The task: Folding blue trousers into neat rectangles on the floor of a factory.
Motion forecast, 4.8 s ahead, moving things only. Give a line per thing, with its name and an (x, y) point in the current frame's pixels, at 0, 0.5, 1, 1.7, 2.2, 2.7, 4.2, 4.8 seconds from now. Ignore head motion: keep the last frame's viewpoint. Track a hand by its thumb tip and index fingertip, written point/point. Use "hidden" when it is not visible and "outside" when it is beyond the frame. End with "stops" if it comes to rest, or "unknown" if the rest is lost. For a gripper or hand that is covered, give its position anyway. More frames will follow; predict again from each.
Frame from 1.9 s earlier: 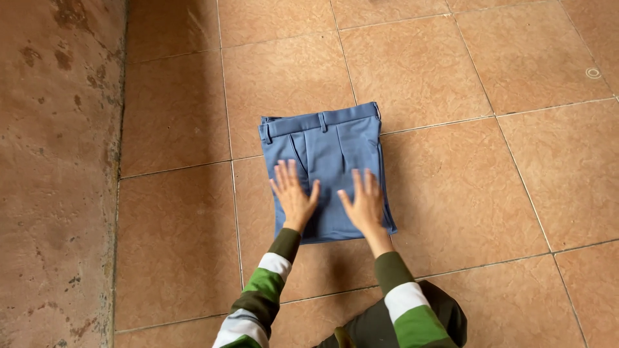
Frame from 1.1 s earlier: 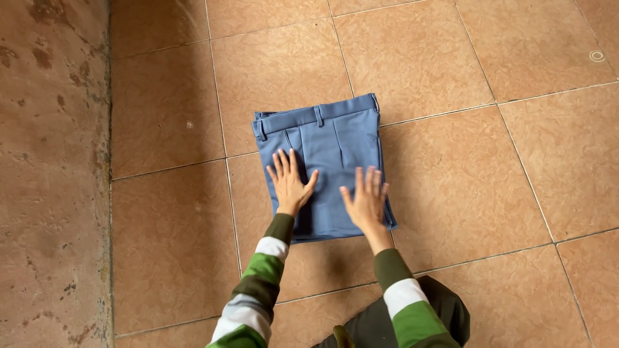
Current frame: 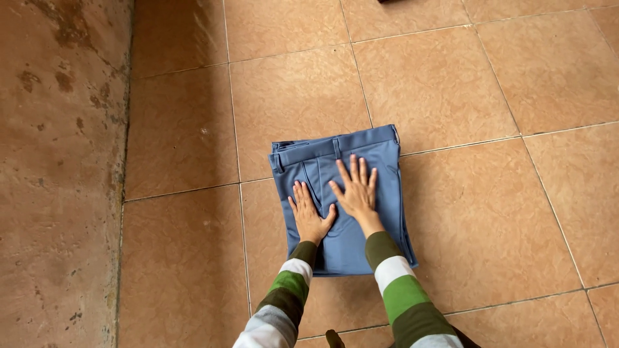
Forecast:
left hand: (335, 207)/(304, 182) (334, 208)/(305, 183) (333, 199)/(308, 181) (437, 230)/(419, 203) (535, 321)/(541, 276) outside outside outside
right hand: (331, 182)/(339, 160) (372, 185)/(389, 166) (383, 230)/(391, 209) (434, 257)/(454, 233) (551, 347)/(582, 346) outside outside outside

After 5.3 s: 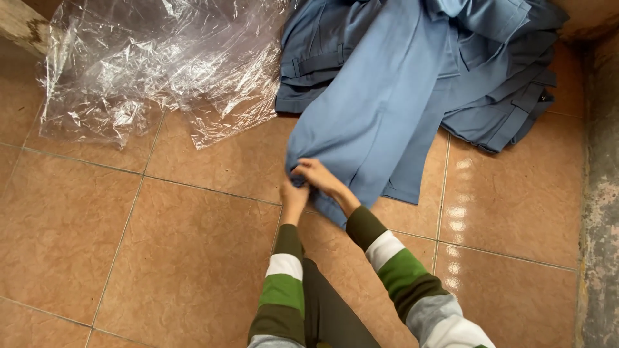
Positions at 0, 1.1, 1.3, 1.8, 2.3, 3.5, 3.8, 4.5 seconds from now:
blue trousers: (372, 116) (178, 279) (154, 320) (179, 306) (183, 305) outside outside outside
left hand: (307, 185)/(298, 178) outside outside outside outside outside outside outside
right hand: (295, 172)/(290, 170) (327, 151)/(329, 160) (299, 167)/(301, 170) (286, 157)/(291, 162) (247, 176)/(262, 169) outside/(112, 347) (146, 328)/(136, 323) outside

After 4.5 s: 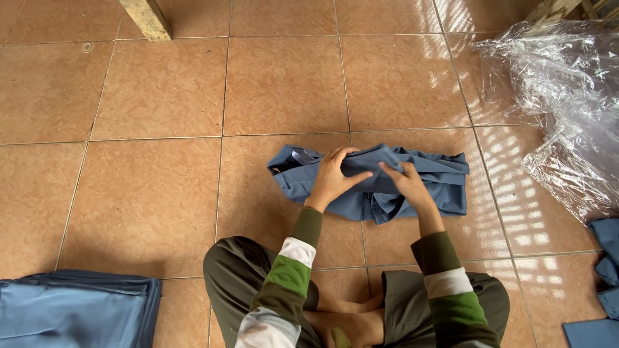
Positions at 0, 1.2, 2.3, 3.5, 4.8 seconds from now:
blue trousers: (372, 179) (380, 184) (386, 196) (379, 178) (356, 144)
left hand: (370, 174)/(358, 152) (313, 163)/(310, 151) (340, 188)/(331, 170) (361, 133)/(359, 125) (329, 50)/(348, 37)
right hand: (382, 164)/(384, 177) (422, 178)/(417, 172) (420, 154)/(408, 151) (368, 123)/(379, 107) (397, 152)/(394, 135)

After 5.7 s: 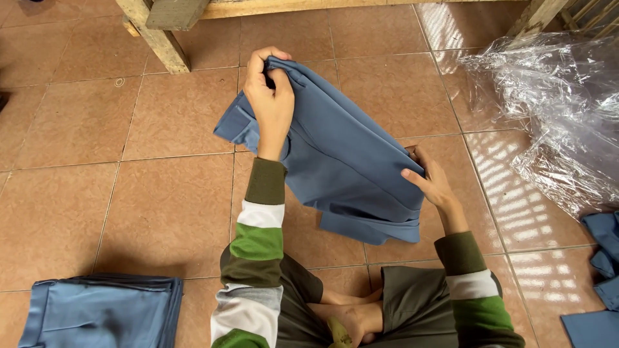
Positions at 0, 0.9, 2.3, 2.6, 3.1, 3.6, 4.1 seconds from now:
blue trousers: (339, 155) (328, 164) (349, 174) (377, 113) (329, 178) (328, 179) (320, 176)
left hand: (274, 70)/(285, 58) (252, 86)/(263, 71) (250, 150)/(248, 146) (235, 99)/(230, 92) (260, 181)/(248, 176) (319, 185)/(323, 182) (275, 170)/(277, 166)
right hand: (402, 173)/(402, 158) (423, 187)/(422, 188) (427, 164)/(434, 183) (491, 88)/(487, 112) (353, 208)/(358, 210) (360, 215)/(362, 202) (399, 173)/(398, 172)

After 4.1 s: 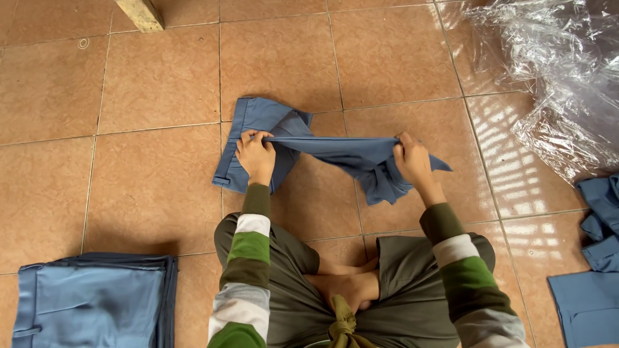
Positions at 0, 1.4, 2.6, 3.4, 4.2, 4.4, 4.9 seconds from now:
blue trousers: (314, 150) (309, 167) (337, 155) (310, 155) stops
left hand: (266, 145)/(269, 140) (266, 151)/(268, 140) (292, 184)/(274, 169) (308, 176)/(288, 159) (313, 184)/(296, 170) stops
right hand: (398, 145)/(396, 144) (404, 169)/(402, 164) (411, 192)/(423, 179) (408, 182)/(422, 167) (372, 169)/(384, 155) (334, 175)/(338, 158) (420, 162)/(432, 148)

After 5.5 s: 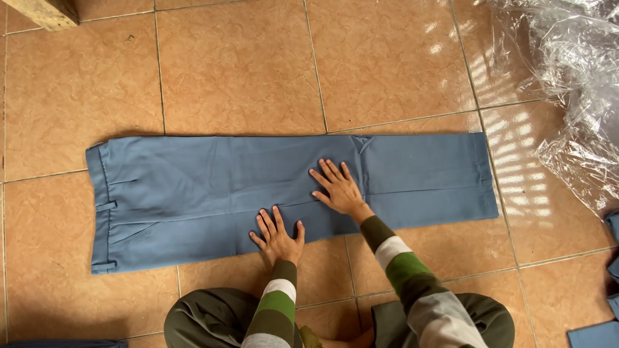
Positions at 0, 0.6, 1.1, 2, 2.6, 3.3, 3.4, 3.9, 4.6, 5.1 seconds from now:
blue trousers: (290, 190) (290, 190) (290, 190) (290, 190) (291, 183) (271, 184) (270, 185) (265, 186) (254, 191) (249, 191)
right hand: (312, 194)/(310, 169) (398, 151)/(411, 132) (424, 156)/(437, 137) (452, 190)/(490, 195) (448, 187)/(459, 178) (392, 185)/(405, 174) (404, 181)/(410, 170) (397, 171)/(407, 166) (342, 184)/(346, 178) (324, 192)/(334, 176)

